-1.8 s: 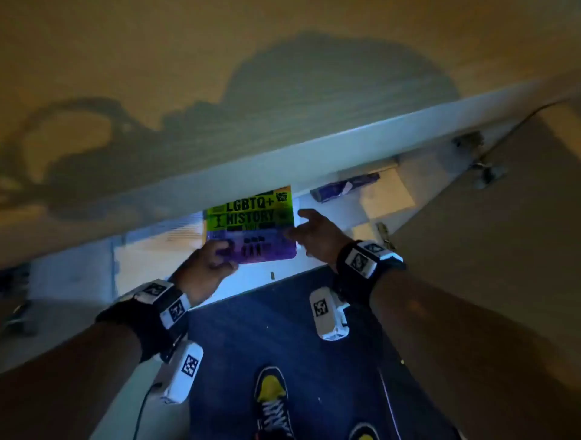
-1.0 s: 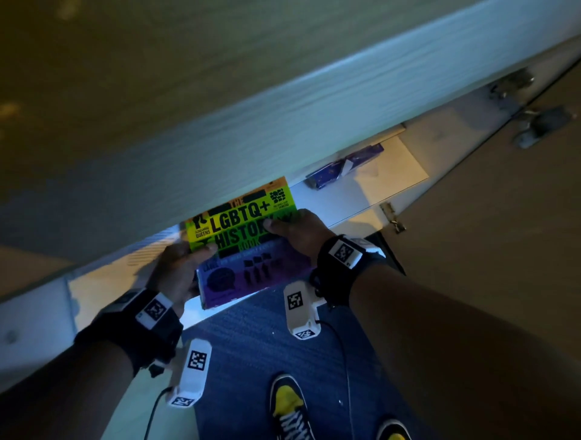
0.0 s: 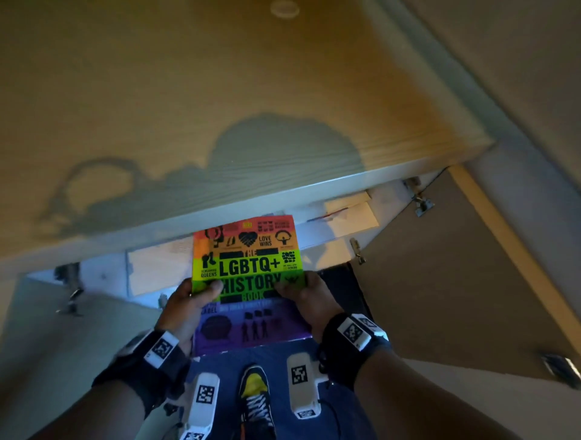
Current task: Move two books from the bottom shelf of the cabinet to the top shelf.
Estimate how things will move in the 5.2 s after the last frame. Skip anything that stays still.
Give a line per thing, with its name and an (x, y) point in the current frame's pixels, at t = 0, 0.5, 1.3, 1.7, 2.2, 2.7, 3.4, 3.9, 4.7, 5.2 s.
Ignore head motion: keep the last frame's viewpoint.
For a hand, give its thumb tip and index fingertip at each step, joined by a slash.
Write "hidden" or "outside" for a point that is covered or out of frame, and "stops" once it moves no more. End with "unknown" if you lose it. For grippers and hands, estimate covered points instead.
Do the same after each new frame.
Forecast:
rainbow LGBTQ+ history book: (249, 279) (295, 362) (359, 80) (370, 76) (378, 134) stops
blue Christopher Reich book: hidden hidden hidden hidden (337, 212) (313, 200) (333, 212) (400, 266) (384, 53) (379, 69)
left hand: (224, 282)/(220, 279) (238, 430)/(230, 364) (358, 134)/(331, 87) (335, 164)/(336, 112) (306, 262)/(299, 254) (278, 206)/(276, 209) (325, 212)/(317, 217) (384, 269)/(369, 271) (379, 52)/(355, 48) (333, 198)/(335, 204)
right hand: (270, 285)/(282, 281) (361, 362)/(350, 348) (378, 93)/(392, 90) (385, 119)/(381, 113) (359, 253)/(357, 251) (342, 195)/(340, 205) (333, 233)/(332, 231) (435, 275)/(408, 273) (427, 48)/(426, 34) (416, 190)/(417, 197)

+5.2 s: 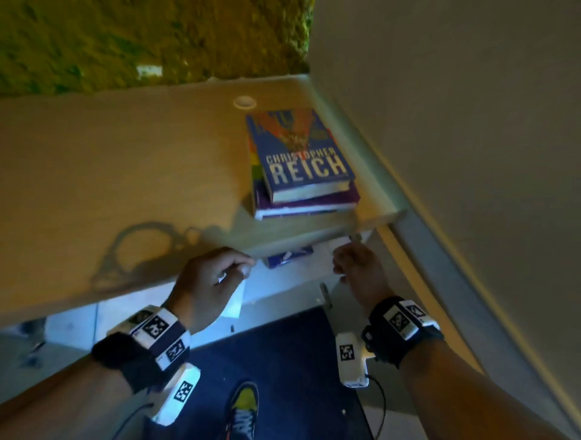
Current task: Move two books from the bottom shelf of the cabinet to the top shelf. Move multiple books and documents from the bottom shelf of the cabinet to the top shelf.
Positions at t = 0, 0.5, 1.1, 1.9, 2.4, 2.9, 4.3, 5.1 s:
purple Sun & Moon Signs book: (289, 257) (289, 257) (282, 249) (257, 300) (284, 415) (204, 253) (205, 236) (205, 236)
purple and white Kaplan book: (154, 304) (154, 304) (154, 304) (154, 304) (154, 304) (154, 304) (178, 269) (190, 312)
left hand: (247, 270)/(255, 272) (251, 267)/(251, 261) (274, 253)/(270, 257) (239, 304)/(246, 297) outside/(252, 416) (158, 261)/(161, 241) (171, 288)/(142, 287) (172, 354)/(173, 334)
right hand: (339, 254)/(337, 260) (304, 265)/(302, 271) (294, 247)/(300, 254) (275, 285)/(273, 280) (339, 386)/(307, 363) (223, 255)/(232, 241) (194, 287)/(195, 274) (214, 317)/(209, 313)

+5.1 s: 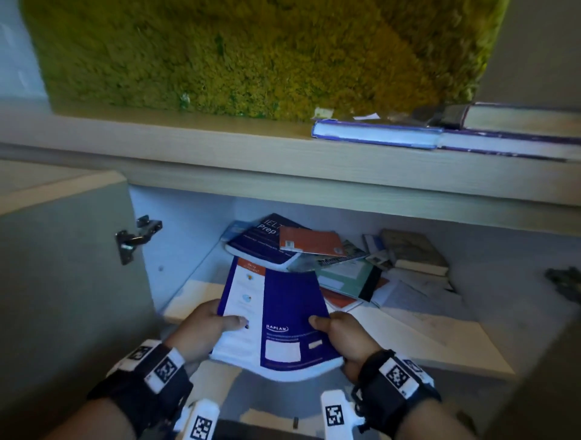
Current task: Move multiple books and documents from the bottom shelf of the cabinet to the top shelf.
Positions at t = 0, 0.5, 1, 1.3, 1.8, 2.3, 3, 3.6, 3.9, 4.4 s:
purple and white Kaplan book: (274, 319) (255, 223) (236, 76) (242, 120) stops
green notebook bundled with papers: (345, 277) (345, 277) (345, 277) (345, 277) (345, 277) (345, 277) (352, 285) (336, 322) (352, 332) (374, 337)
right hand: (308, 323)/(301, 320) (391, 181)/(336, 208) (308, 36)/(305, 22) (272, 107)/(281, 107) (284, 178)/(275, 155) (379, 310)/(382, 298) (384, 321)/(396, 304) (369, 330)/(377, 327) (397, 327)/(400, 323) (441, 342)/(438, 341)

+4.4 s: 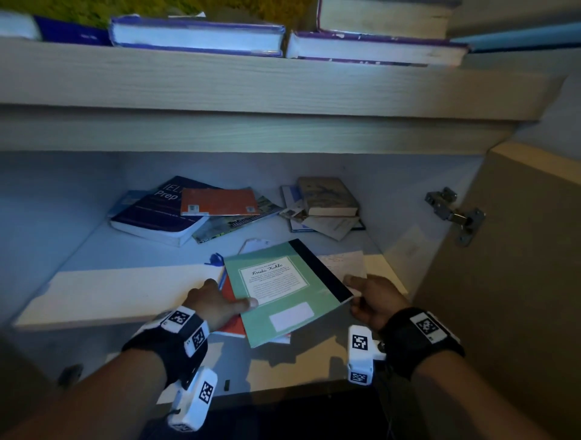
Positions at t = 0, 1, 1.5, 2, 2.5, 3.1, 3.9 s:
green notebook bundled with papers: (283, 290) (228, 309) (40, 338) outside outside outside outside
left hand: (260, 300)/(226, 303) (189, 327)/(195, 310) outside unknown
right hand: (345, 281)/(343, 281) (261, 306)/(291, 292) (151, 338)/(103, 322) outside outside (166, 248)/(161, 248) (231, 308)/(237, 275)

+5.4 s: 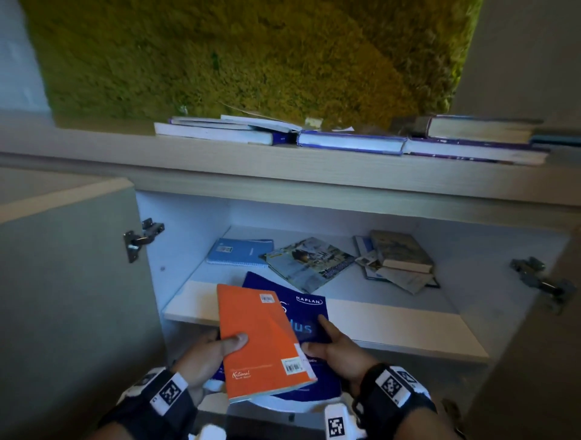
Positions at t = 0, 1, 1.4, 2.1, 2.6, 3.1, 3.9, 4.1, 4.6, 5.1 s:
IELTS prep book with orange notebook: (272, 340) (285, 55) (345, 86) (344, 124) stops
worn magazine: (308, 262) (308, 262) (308, 262) (308, 262) (311, 261) (311, 303) (248, 301) (182, 228) (139, 65) (149, 115)
left hand: (251, 337)/(248, 334) (202, 62)/(217, 62) (317, 72)/(306, 75) (323, 310)/(320, 287) (337, 315)/(319, 294) (282, 317)/(269, 308) (163, 288)/(175, 290) (8, 183)/(44, 187) outside (129, 88)/(119, 76)
right hand: (300, 348)/(314, 315) (347, 66)/(350, 23) (380, 69)/(378, 68) (364, 284)/(359, 288) (323, 300)/(316, 290) (341, 330)/(340, 325) (297, 298)/(283, 300) (246, 215)/(230, 223) (200, 47)/(187, 32) (170, 89)/(178, 104)

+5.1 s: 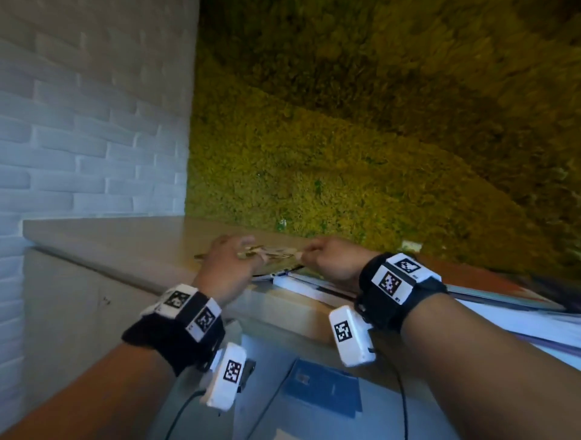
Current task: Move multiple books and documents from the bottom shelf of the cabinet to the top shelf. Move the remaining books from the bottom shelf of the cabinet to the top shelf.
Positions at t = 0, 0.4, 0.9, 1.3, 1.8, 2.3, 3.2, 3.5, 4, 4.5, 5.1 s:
worn magazine: (268, 257) (242, 257) (220, 259) (220, 259) (220, 259) (220, 259) (220, 259) (220, 259) (220, 259) hidden hidden
blue spiral journal with booklet: (323, 388) (323, 388) (323, 388) (323, 388) (322, 387) outside outside (450, 335) (373, 236) (377, 317) hidden
left hand: (264, 251)/(256, 235) (266, 269)/(264, 272) outside outside/(343, 406) (381, 436)/(361, 410) outside outside outside/(428, 316) (353, 245)/(355, 229) (453, 436)/(455, 430) outside
right hand: (297, 253)/(300, 261) (288, 284)/(296, 285) outside outside outside outside outside (512, 320)/(510, 292) (407, 235)/(409, 226) (481, 427)/(471, 427) outside

